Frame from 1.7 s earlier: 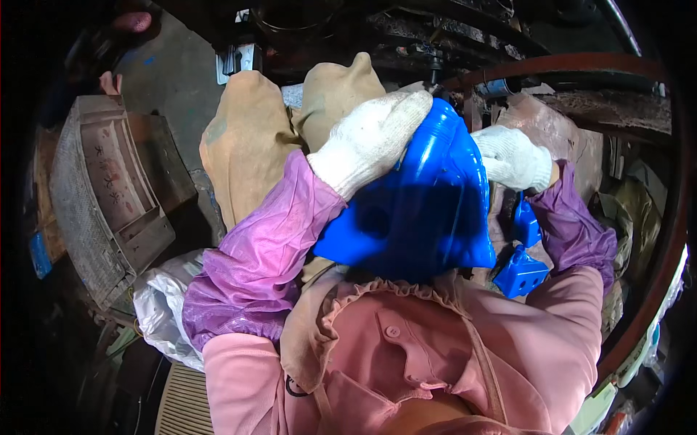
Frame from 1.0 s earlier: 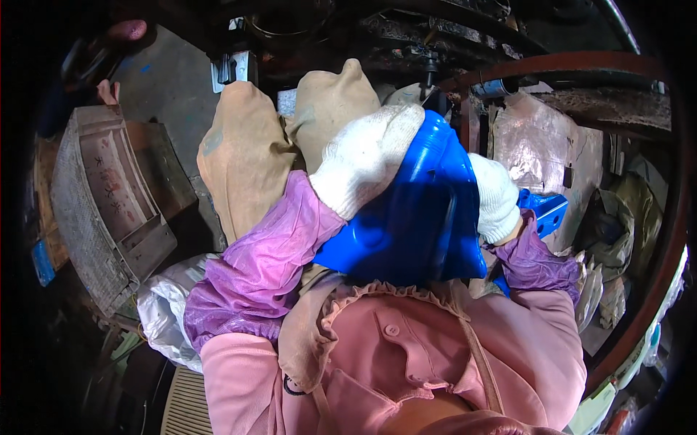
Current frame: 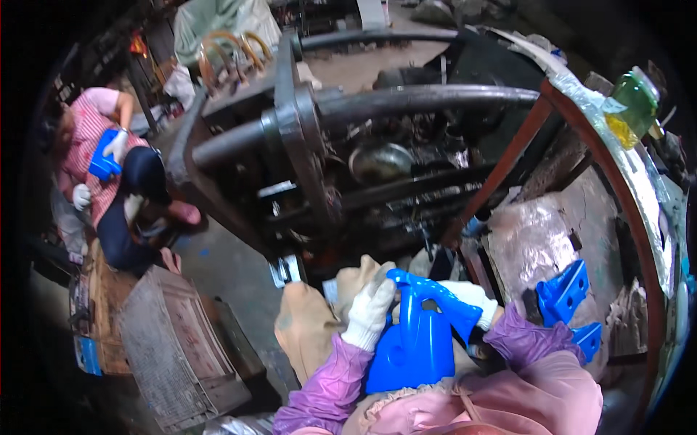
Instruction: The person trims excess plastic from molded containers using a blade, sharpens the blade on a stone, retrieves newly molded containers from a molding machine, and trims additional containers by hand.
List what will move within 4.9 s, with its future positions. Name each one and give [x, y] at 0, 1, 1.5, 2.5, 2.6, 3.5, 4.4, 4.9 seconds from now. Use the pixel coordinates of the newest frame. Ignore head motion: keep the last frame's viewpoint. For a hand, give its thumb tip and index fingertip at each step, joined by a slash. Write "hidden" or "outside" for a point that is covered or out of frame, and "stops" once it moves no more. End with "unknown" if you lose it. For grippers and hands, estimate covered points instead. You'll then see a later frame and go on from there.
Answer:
blue molded plastic container: [414, 350] [400, 339] [335, 315] [340, 308] [341, 306] [343, 316] [347, 309] [354, 313]
blue plastic scrap strip: [444, 299] outside hidden hidden hidden hidden hidden hidden
small trimming knife: hidden [407, 248] [379, 358] [391, 345] [391, 345] [401, 350] [393, 355] [341, 243]
left hand: [386, 279]/[390, 270] outside [310, 345]/[307, 332] [348, 338]/[330, 310] [348, 338]/[330, 311] [349, 338]/[331, 313] [359, 340]/[336, 316] [365, 341]/[332, 316]
right hand: [433, 303]/[420, 292] [388, 269]/[382, 269] [359, 352]/[349, 330] [397, 346]/[398, 340] [398, 345]/[401, 340] [408, 341]/[410, 340] [398, 356]/[406, 344] [356, 248]/[354, 241]

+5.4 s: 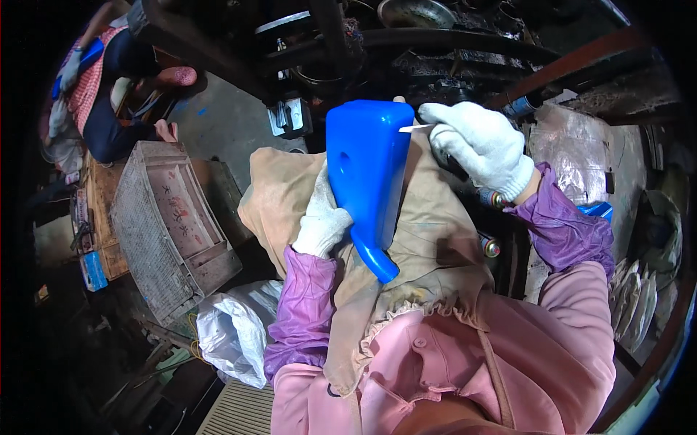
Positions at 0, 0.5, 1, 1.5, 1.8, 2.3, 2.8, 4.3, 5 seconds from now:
blue molded plastic container: [368, 172] [366, 174] [370, 176] [396, 184] [412, 194] [408, 188] [427, 190] [126, 235] [129, 246]
small trimming knife: [418, 128] [401, 94] [405, 127] [446, 162] [424, 141] hidden hidden hidden [447, 192]
left hand: [362, 202]/[331, 160] [367, 195]/[342, 164] [366, 199]/[335, 160] [359, 199]/[343, 154] [362, 206]/[354, 162] [362, 204]/[355, 160] [382, 216]/[373, 148] [152, 211]/[148, 206] [361, 216]/[379, 190]
right hand: [443, 134]/[431, 109] [427, 113]/[420, 89] [425, 132]/[415, 116] [459, 158]/[454, 157] [434, 137]/[436, 135] [438, 121]/[435, 120] [495, 149]/[475, 132] unknown

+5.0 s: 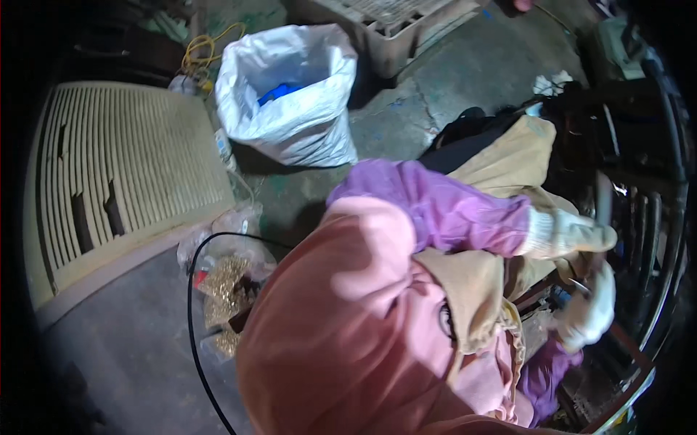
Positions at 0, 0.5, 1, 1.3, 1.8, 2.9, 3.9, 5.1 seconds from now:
small trimming knife: [578, 287] [539, 185] hidden hidden hidden hidden hidden hidden
flat sharpening stone: [602, 212] [524, 148] [518, 147] [522, 154] stops
left hand: [595, 253]/[592, 253] [513, 169]/[509, 142] [502, 164]/[492, 127] [509, 171]/[505, 131] [507, 172]/[506, 133] [508, 175]/[512, 133] [512, 176]/[515, 135] [507, 174]/[507, 130]
right hand: [593, 286]/[604, 270] [538, 198]/[549, 181] [506, 190]/[519, 161] [517, 186]/[523, 169] [513, 189]/[515, 180] [519, 179]/[523, 169] [509, 185]/[512, 181] [522, 186]/[517, 172]

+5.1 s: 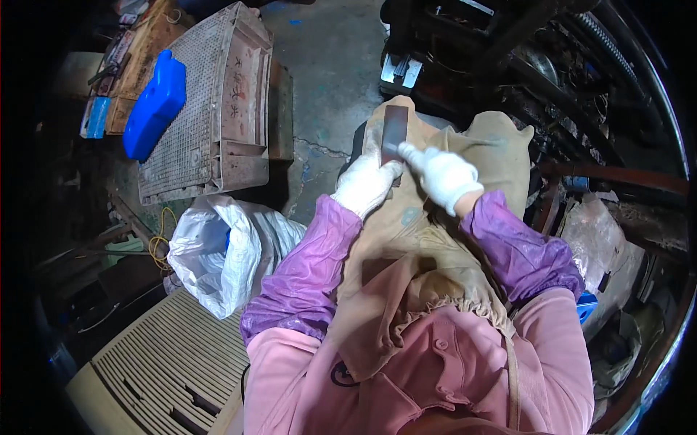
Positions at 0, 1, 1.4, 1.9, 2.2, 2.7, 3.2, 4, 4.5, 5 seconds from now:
right hand: [422, 159]/[411, 147] [428, 157]/[409, 137] [422, 163]/[405, 144] [424, 160]/[405, 141] [427, 160]/[407, 140] [424, 155]/[407, 134] [420, 154]/[406, 135] [422, 157]/[410, 131] [419, 162]/[411, 139] [452, 165]/[441, 135]

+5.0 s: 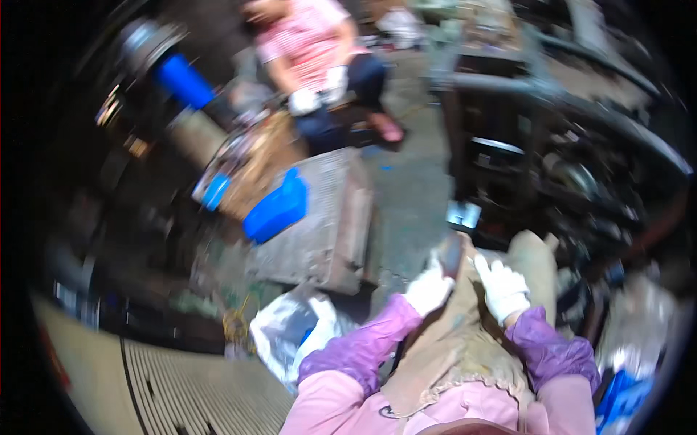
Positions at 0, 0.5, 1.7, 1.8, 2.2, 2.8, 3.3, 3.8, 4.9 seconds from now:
right hand: [495, 281]/[486, 258] [597, 362]/[601, 359] [630, 349]/[639, 350] [610, 305]/[616, 302] [572, 274]/[579, 276] [486, 245]/[491, 247] stops

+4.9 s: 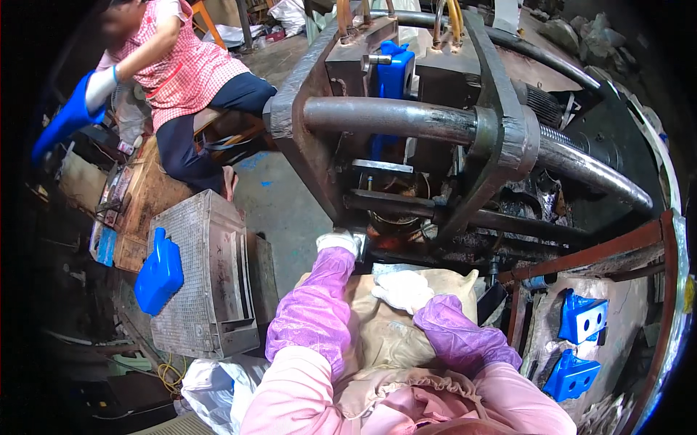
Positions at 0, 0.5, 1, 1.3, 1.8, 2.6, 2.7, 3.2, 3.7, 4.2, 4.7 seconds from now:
blue molded plastic container: [392, 87] [392, 87] [392, 87] [394, 86] [406, 73] [394, 105] [392, 106] [338, 7] [491, 393] [528, 433] [549, 423]
left hand: [356, 238]/[344, 237] [357, 231]/[348, 240] [374, 191]/[372, 188] [388, 200]/[381, 177] [386, 203]/[381, 197] [390, 82]/[374, 80] [388, 81]/[373, 77] outside [488, 192]/[498, 130] [378, 246]/[376, 217] [338, 220]/[334, 195]
right hand: [376, 291]/[382, 287] [383, 285]/[384, 275] [420, 87]/[424, 86] [412, 65]/[402, 68] [430, 95]/[436, 93] [403, 131]/[399, 131] [402, 131]/[399, 130] [387, 213]/[383, 199] [495, 381]/[507, 329] outside [509, 323]/[517, 309]

